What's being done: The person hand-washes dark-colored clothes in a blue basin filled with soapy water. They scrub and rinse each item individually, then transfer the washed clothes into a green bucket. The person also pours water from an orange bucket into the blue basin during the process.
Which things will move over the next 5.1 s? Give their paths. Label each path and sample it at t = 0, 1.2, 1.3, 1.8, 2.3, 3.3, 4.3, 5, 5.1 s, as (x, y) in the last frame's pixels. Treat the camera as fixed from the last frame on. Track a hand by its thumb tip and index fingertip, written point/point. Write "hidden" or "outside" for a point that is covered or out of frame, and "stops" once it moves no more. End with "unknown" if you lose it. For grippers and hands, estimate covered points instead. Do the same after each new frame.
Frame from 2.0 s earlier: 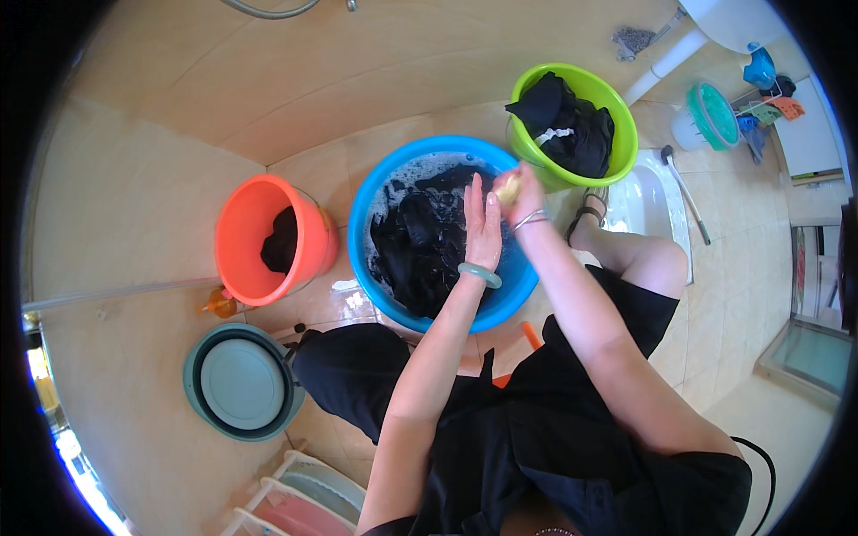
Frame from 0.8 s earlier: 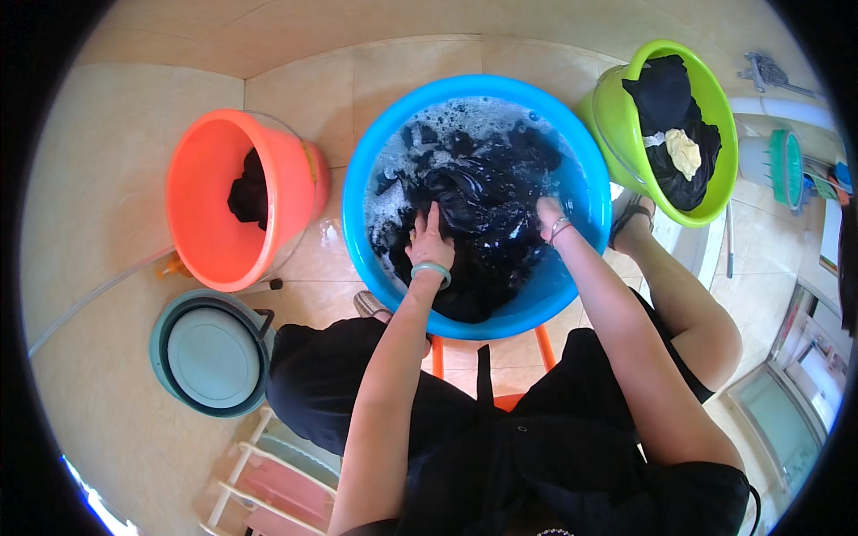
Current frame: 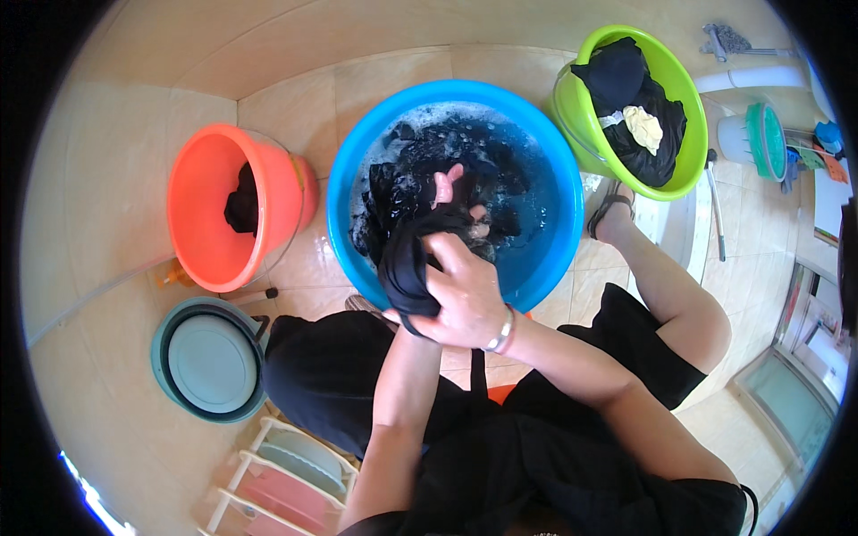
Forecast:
large black garment: (409, 255) (456, 206) (449, 218) (453, 224) (463, 235) (441, 219) (488, 196) (523, 250) (526, 222)
left hand: (437, 183)/(453, 171) (431, 178)/(465, 181) (434, 175)/(461, 177) (437, 199)/(454, 192) (541, 299)/(543, 283) (420, 200)/(447, 191) (459, 207)/(446, 227) (460, 229)/(476, 222) (464, 233)/(486, 221)
right hand: (405, 306)/(411, 271) (459, 228)/(466, 207) (444, 272)/(441, 251) (462, 204)/(466, 205) (490, 251)/(490, 205) (443, 212)/(460, 206) (514, 202)/(518, 152) (565, 298)/(558, 236) (563, 191)/(575, 136)

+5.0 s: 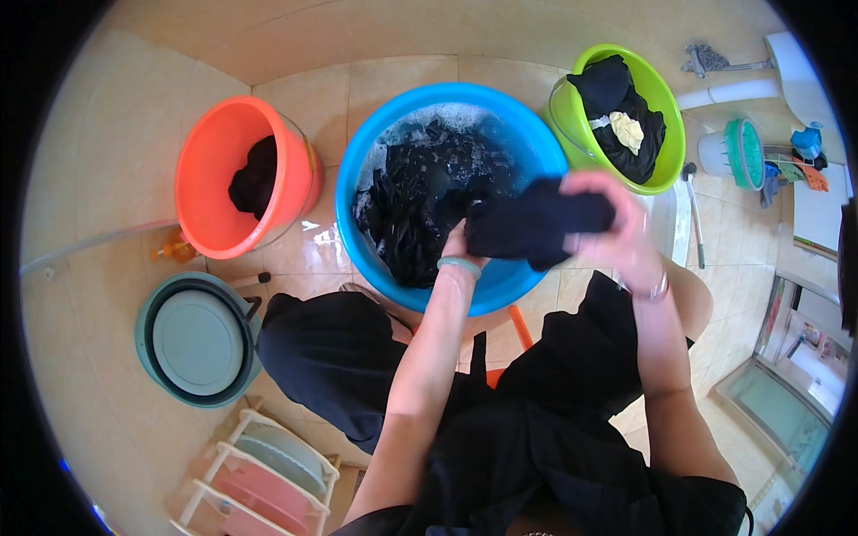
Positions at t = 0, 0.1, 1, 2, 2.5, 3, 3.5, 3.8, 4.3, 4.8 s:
large black garment: (530, 222) (533, 199) (511, 225) (503, 238) (498, 236) (512, 228) (497, 218) (473, 214) (593, 139) (631, 113)
left hand: (465, 215)/(480, 211) (471, 217)/(491, 209) (537, 265)/(475, 185) (478, 236)/(515, 223) (466, 231)/(495, 211) (545, 275)/(472, 200) (527, 261)/(481, 216) (505, 246)/(461, 219) (603, 190)/(560, 115) (615, 169)/(607, 128)
right hand: (573, 244)/(568, 190) (568, 169)/(578, 128) (501, 172)/(497, 157) (567, 162)/(520, 133) (541, 168)/(504, 162) (510, 153)/(490, 158) (477, 160)/(475, 156) (466, 162)/(472, 153) (635, 107)/(602, 97) (603, 137)/(635, 120)

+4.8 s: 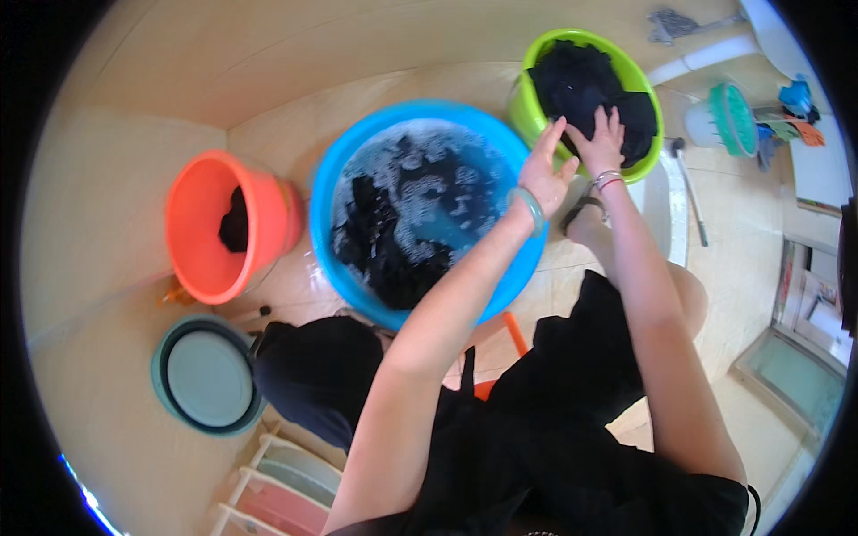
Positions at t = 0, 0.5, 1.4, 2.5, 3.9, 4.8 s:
medium black garment: (382, 248) (387, 237) (451, 220) (445, 208) (437, 223) (429, 220)
left hand: (576, 163)/(560, 120) (391, 244)/(349, 222) (379, 231)/(374, 214) (392, 192)/(427, 181) (400, 217)/(424, 215) (406, 217)/(426, 204)
right hand: (564, 127)/(597, 102) (413, 208)/(417, 183) (502, 194)/(495, 188) (410, 278)/(421, 268) (449, 213)/(456, 190) (408, 242)/(416, 225)

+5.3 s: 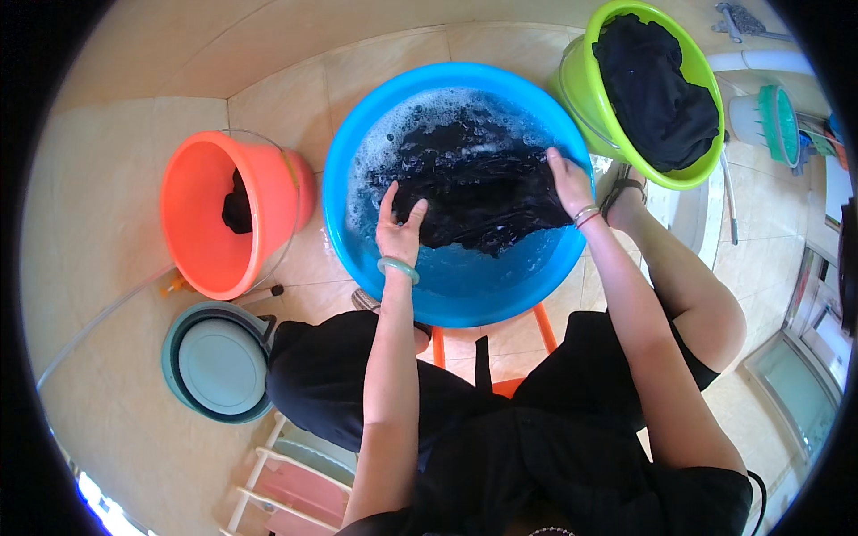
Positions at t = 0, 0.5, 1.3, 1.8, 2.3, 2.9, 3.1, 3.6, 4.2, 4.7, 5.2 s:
medium black garment: (480, 201) (460, 214) (473, 222) (499, 266) (520, 240) (501, 230) (495, 229) (526, 237) (509, 233) (498, 234) (503, 228)
left hand: (423, 203)/(395, 183) (441, 220)/(436, 209) (406, 238)/(431, 242) (469, 225)/(484, 220) (505, 255)/(529, 242) (503, 259)/(499, 243) (501, 240)/(496, 226) (449, 217)/(477, 217) (489, 225)/(500, 202) (454, 215)/(484, 202) (477, 216)/(508, 203)
right hand: (545, 155)/(552, 161) (506, 197)/(488, 172) (583, 210)/(567, 190) (577, 377)/(555, 352) (519, 212)/(493, 203) (495, 200)/(494, 191) (491, 199)/(491, 187) (529, 197)/(512, 172) (492, 173)/(497, 152) (511, 165)/(509, 138) (516, 149)/(471, 162)

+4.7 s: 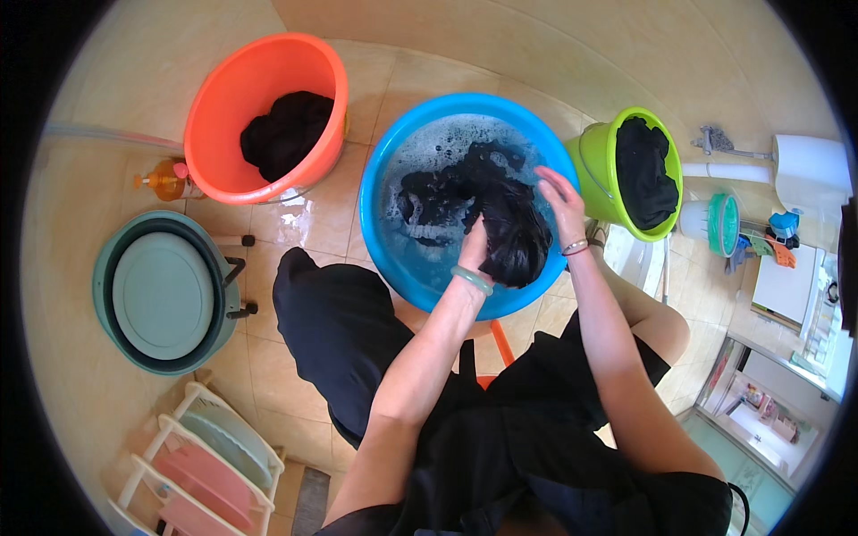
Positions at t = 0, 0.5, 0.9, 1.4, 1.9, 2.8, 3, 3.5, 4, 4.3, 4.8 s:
medium black garment: (512, 234) (516, 232) (516, 233) (514, 236) (524, 235) (530, 240) (527, 239) (504, 241) (556, 208) (680, 186) (636, 177)
left hand: (485, 209)/(505, 209) (501, 216)/(525, 213) (497, 217)/(497, 237) (501, 228)/(494, 241) (499, 209)/(502, 206) (516, 202)/(530, 201) (516, 214)/(512, 210) (505, 223)/(493, 216) (569, 200)/(546, 172) (696, 183)/(670, 148) (641, 195)/(634, 179)
right hand: (539, 185)/(540, 167) (544, 175)/(505, 175) (513, 187)/(507, 174) (501, 199)/(506, 179) (518, 185)/(527, 152) (540, 207)/(533, 175) (514, 195)/(529, 186) (502, 190)/(508, 194) (584, 179)/(588, 157) (717, 176)/(706, 167) (647, 177)/(660, 163)

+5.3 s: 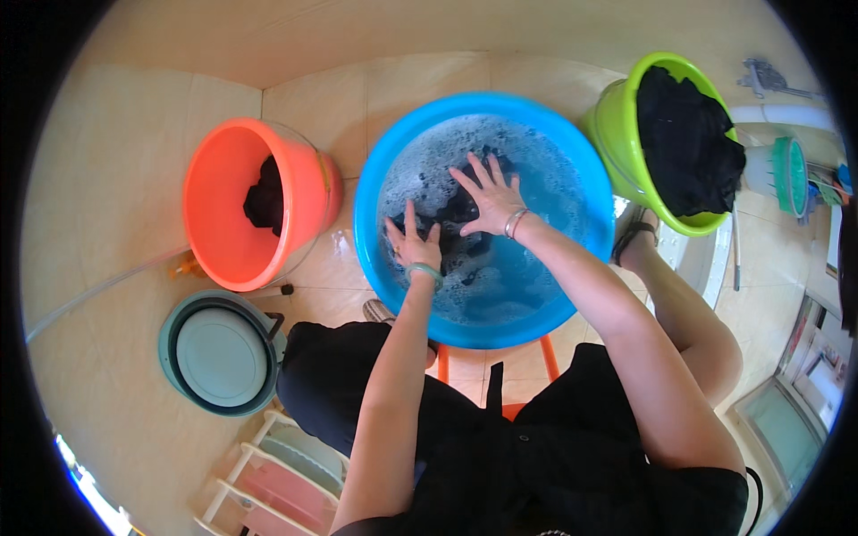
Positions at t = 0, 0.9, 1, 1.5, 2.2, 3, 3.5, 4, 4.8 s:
small black garment: (453, 221) (456, 227) (461, 232) (471, 212) (487, 220) (485, 234) (486, 238) (483, 221) (495, 230)
left hand: (436, 228)/(407, 201) (436, 209)/(465, 201) (443, 213)/(470, 203) (446, 208)/(470, 199) (459, 214)/(437, 197) (457, 224)/(467, 199) (470, 210)/(469, 210) (465, 220)/(445, 217) (462, 221)/(490, 207)
right hand: (467, 232)/(454, 172) (436, 323)/(439, 310) (433, 331)/(438, 316) (437, 238)/(447, 241) (495, 225)/(494, 187) (434, 301)/(445, 284) (489, 197)/(494, 202) (503, 228)/(520, 195) (515, 207)/(526, 163)

